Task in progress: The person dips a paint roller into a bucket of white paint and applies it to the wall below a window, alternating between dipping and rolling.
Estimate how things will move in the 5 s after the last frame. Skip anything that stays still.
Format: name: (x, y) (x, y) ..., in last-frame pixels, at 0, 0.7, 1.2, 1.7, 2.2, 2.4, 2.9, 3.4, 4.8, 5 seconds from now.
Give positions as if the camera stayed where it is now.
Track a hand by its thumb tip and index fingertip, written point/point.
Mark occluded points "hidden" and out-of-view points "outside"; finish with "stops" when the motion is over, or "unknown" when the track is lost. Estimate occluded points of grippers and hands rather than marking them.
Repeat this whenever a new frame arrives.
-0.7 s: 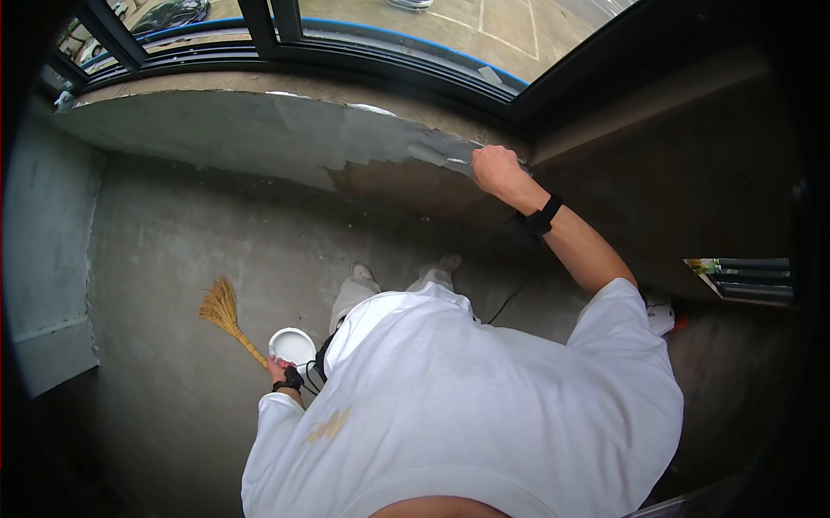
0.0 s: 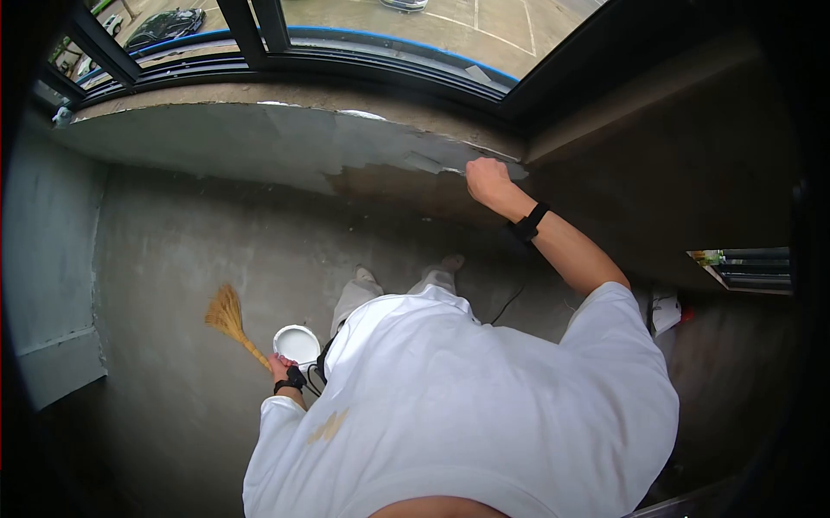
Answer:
small paint roller with blue handle: (449, 170) (442, 175) (459, 177) (480, 182) (464, 188) (467, 189) (500, 194) (497, 208) (489, 200) (505, 205)
white paint bucket: (296, 346) (292, 345) (289, 336) (292, 330) (290, 324) (291, 325) (291, 327) (294, 321) (341, 331) (353, 343)
left hand: (274, 351)/(279, 358) (270, 351)/(275, 359) (268, 340)/(272, 347) (269, 332)/(272, 339) (269, 325)/(271, 334) (268, 326)/(271, 334) (267, 325)/(270, 333) (269, 320)/(273, 329) (308, 345)/(316, 353) (319, 358)/(329, 365)
right hand: (475, 178)/(478, 179) (466, 184)/(467, 185) (484, 189)/(485, 189) (508, 199)/(508, 200) (486, 201)/(486, 200) (492, 204)/(491, 204) (522, 213)/(523, 213) (516, 233)/(522, 235) (508, 218)/(508, 230) (524, 226)/(523, 236)

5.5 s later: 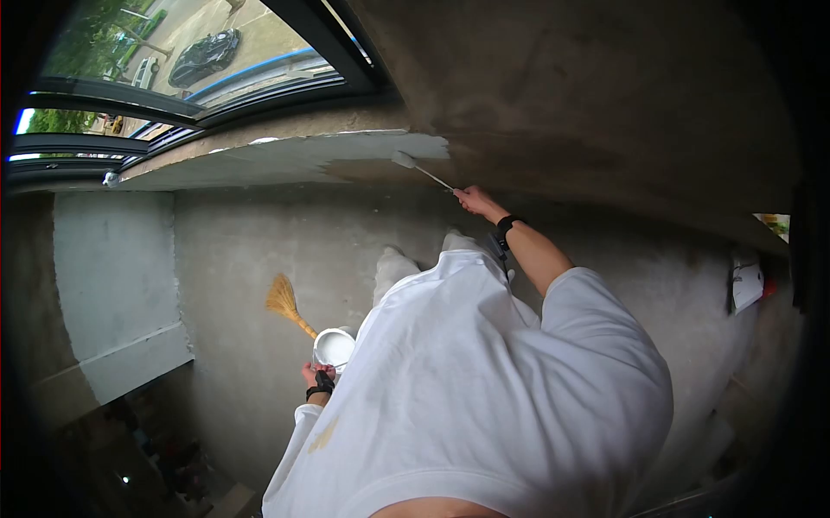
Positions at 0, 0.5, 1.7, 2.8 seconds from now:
small paint roller with blue handle: (429, 175) (473, 179) (321, 237) (265, 257)
white paint bucket: (335, 350) (333, 349) (283, 279) (249, 248)
left hand: (305, 362)/(312, 367) (307, 363)/(314, 367) (266, 279)/(271, 284) (236, 234)/(241, 242)
right hand: (454, 190)/(461, 203) (496, 200)/(501, 212) (353, 237)/(363, 233) (281, 268)/(293, 266)

